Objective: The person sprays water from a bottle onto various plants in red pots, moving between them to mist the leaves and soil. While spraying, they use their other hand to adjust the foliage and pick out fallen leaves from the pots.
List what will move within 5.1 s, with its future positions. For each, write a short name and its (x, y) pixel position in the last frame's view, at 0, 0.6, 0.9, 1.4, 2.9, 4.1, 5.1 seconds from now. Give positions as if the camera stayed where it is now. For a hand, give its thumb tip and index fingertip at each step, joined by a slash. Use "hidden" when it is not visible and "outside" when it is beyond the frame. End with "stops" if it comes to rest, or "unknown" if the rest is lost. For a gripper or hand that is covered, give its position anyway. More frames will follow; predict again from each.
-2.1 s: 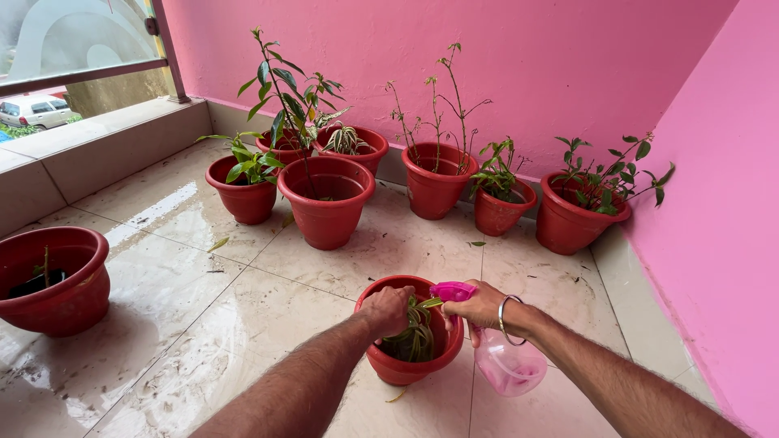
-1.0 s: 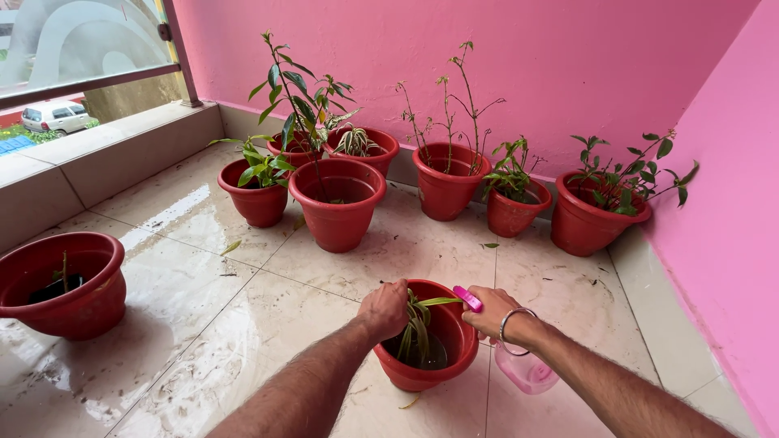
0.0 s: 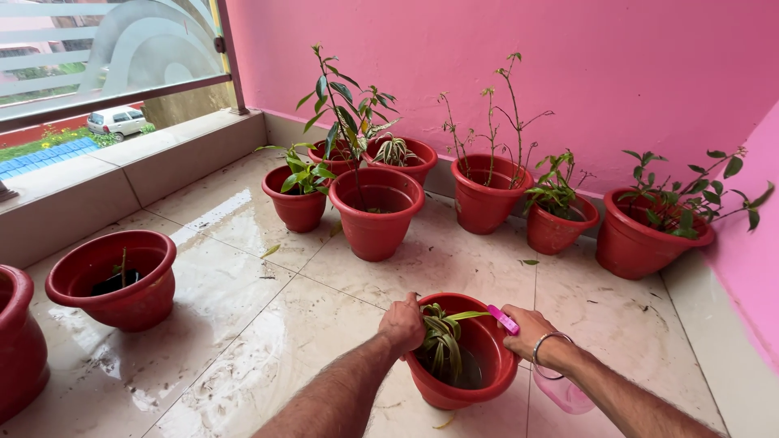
pink spray bottle: (550, 372) (506, 352) (472, 343) (451, 346) (369, 284) (312, 257) (295, 270)
small red pot with drooping striped plant: (458, 353) (419, 341) (389, 337) (367, 340) (306, 295) (250, 254) (236, 245)
small red pot with bare stem in black bag: (117, 280) (117, 280) (117, 280) (117, 280) (117, 280) (117, 280) (125, 259)
left hand: (414, 295)/(411, 317) (368, 315)/(371, 319) (337, 316)/(339, 318) (307, 332)/(305, 332) (255, 294)/(252, 296) (196, 251)/(199, 255) (127, 273)/(124, 274)
right hand: (509, 339)/(505, 328) (468, 321)/(465, 315) (434, 314)/(434, 310) (410, 314)/(413, 311) (345, 284)/(345, 276) (284, 232)/(286, 228) (243, 264)/(258, 241)

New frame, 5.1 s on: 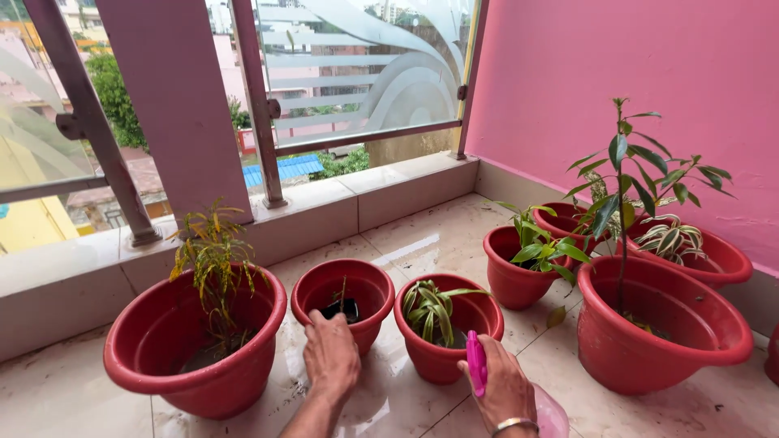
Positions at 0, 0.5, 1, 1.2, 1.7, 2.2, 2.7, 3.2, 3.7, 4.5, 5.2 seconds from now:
pink spray bottle: (523, 399) (516, 365) (504, 346) (508, 342) (504, 318) (479, 280) (453, 254) (452, 248) (439, 231) (408, 241) (364, 273)
small red pot with drooping striped plant: (448, 327) (438, 306) (428, 292) (431, 291) (428, 276) (411, 247) (393, 222) (391, 218) (382, 208) (376, 203) (369, 207)
small red pot with bare stem in black bag: (343, 307) (341, 296) (340, 288) (341, 286) (337, 285) (325, 270) (316, 244) (318, 234) (311, 222) (311, 221) (303, 226)
left hand: (344, 328)/(341, 327) (332, 312)/(314, 306) (331, 313)/(326, 304) (331, 314)/(328, 305) (330, 309)/(324, 299) (319, 288)/(318, 285) (315, 261)/(316, 261) (316, 248)/(315, 249) (318, 238)/(317, 239) (330, 251)/(306, 228) (295, 214)/(295, 226)
right hand: (459, 362)/(479, 336) (452, 334)/(470, 319) (444, 321)/(459, 306) (447, 319)/(463, 304) (446, 303)/(457, 289) (425, 268)/(435, 259) (405, 243)/(415, 231) (405, 239)/(414, 229) (396, 224)/(403, 215) (391, 220)/(393, 216) (323, 244)/(327, 237)

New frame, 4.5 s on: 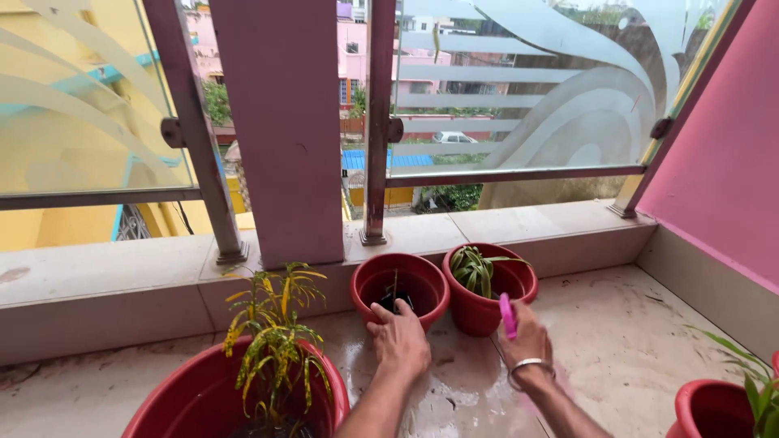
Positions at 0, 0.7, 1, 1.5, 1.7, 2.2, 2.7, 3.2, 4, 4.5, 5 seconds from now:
pink spray bottle: (523, 355) (454, 411) outside outside outside outside outside outside outside outside outside
small red pot with bare stem in black bag: (399, 296) (390, 310) stops
large red pot with yellow-speckled plant: (237, 404) (237, 404) (264, 425) (274, 409) (286, 402) (282, 347) (283, 321) (277, 326) (310, 351) stops
left hand: (414, 346)/(390, 303) (377, 314)/(375, 324) (261, 297)/(259, 317) (169, 404)/(165, 409) (181, 399)/(169, 404) (212, 369)/(187, 387) (224, 359)/(207, 349) (213, 356)/(221, 365) (292, 363)/(310, 370) (453, 397)/(462, 410) outside
right hand: (505, 316)/(508, 309) (407, 350)/(415, 334) (330, 389)/(346, 377) (320, 383)/(328, 390) (327, 366)/(339, 381) (299, 398)/(329, 351) (312, 392)/(335, 318) (328, 387)/(348, 354) (480, 413)/(493, 409) outside outside

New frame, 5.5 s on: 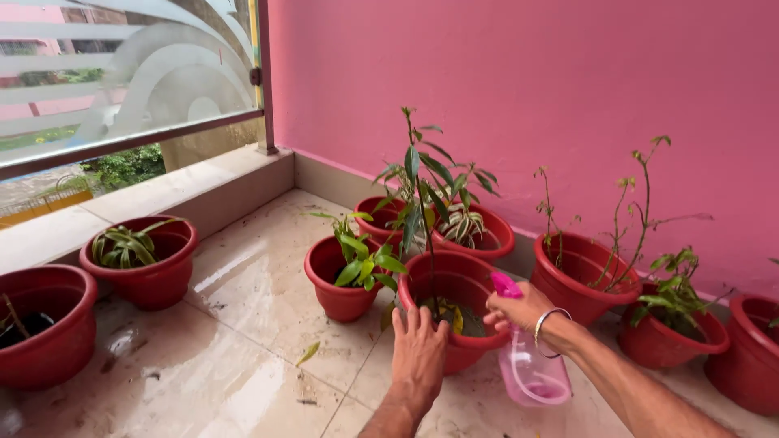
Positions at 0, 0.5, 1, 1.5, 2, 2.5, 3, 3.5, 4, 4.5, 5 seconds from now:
pink spray bottle: (529, 353) (543, 372) (551, 374) (558, 378) (535, 407) (547, 422) (546, 434) outside outside outside (519, 342)
red pot with tall long-leaved sapling: (456, 310) (483, 343) (478, 330) (485, 354) (484, 393) (485, 437) outside stops
left hand: (433, 348)/(437, 329) (445, 363)/(445, 339) (442, 341)/(439, 335) (462, 362)/(462, 357) (452, 427)/(456, 403) outside (459, 412)/(453, 422) (465, 346)/(449, 316) (469, 368)/(467, 351) (463, 354)/(468, 338) (419, 252)/(418, 259)
right hand: (489, 299)/(492, 305) (504, 305)/(506, 312) (510, 310)/(510, 320) (509, 312)/(513, 326) (482, 346)/(480, 343) (493, 350)/(489, 362) (481, 376)/(467, 360) (483, 387)/(474, 379) outside/(481, 403) outside/(473, 408) (485, 308)/(469, 273)

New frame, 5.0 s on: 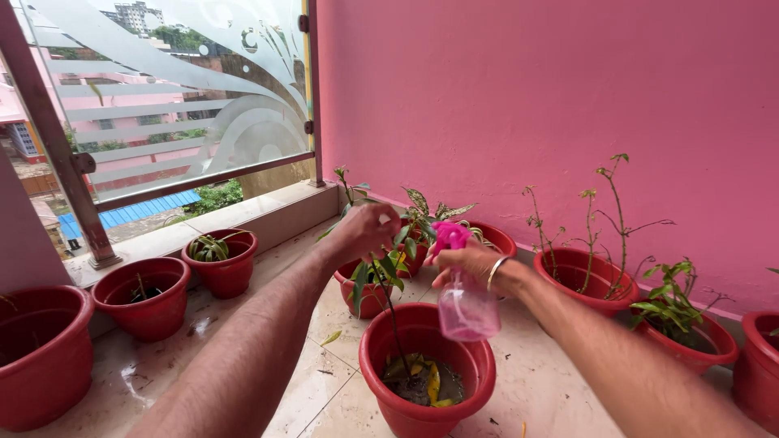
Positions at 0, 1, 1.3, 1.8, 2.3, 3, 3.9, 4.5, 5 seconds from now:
pink spray bottle: (464, 292) (449, 295) (455, 286) (457, 274) (455, 256) (452, 256) (463, 257) stops
left hand: (393, 225)/(395, 232) (398, 202)/(385, 208) (398, 202)/(383, 204) (409, 201)/(403, 204) (405, 204)/(401, 200) (405, 205)/(398, 168) (397, 204)/(390, 162) (406, 207)/(402, 192) (410, 209)/(401, 201)
right hand: (435, 263)/(431, 243) (425, 260)/(415, 254) (426, 250)/(413, 248) (423, 236)/(421, 231) (424, 207)/(427, 212) (420, 212)/(422, 213) (428, 216)/(427, 218) stops

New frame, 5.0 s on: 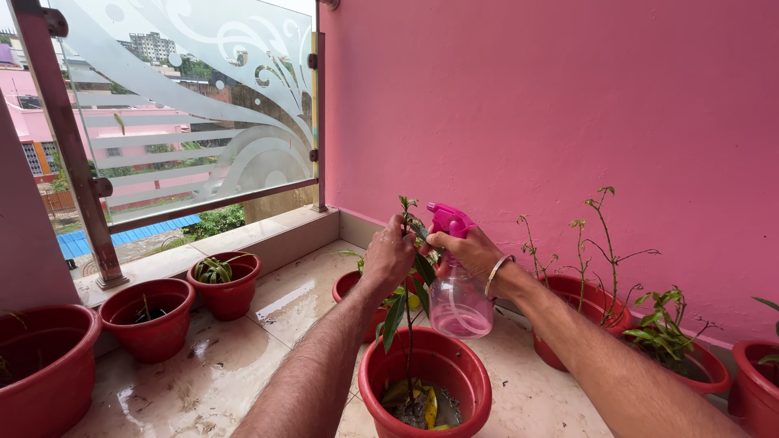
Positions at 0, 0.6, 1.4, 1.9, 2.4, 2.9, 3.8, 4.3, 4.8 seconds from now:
pink spray bottle: (459, 279) (459, 280) (479, 319) (473, 322) (473, 329) (472, 326) (467, 331) (469, 343) (477, 368)
left hand: (412, 232)/(403, 225) (410, 232)/(406, 223) (422, 271)/(398, 237) (422, 259)/(405, 256) (403, 269)/(398, 255) (399, 277)/(390, 263) (413, 281)/(399, 271) (414, 290)/(404, 274) (402, 299)/(377, 283)
right hand: (429, 237)/(427, 239) (430, 238)/(425, 241) (443, 276)/(441, 277) (440, 284)/(435, 283) (439, 288)/(433, 287) (445, 292)/(433, 280) (441, 288)/(437, 286) (443, 300)/(439, 300) (441, 329)/(439, 325)

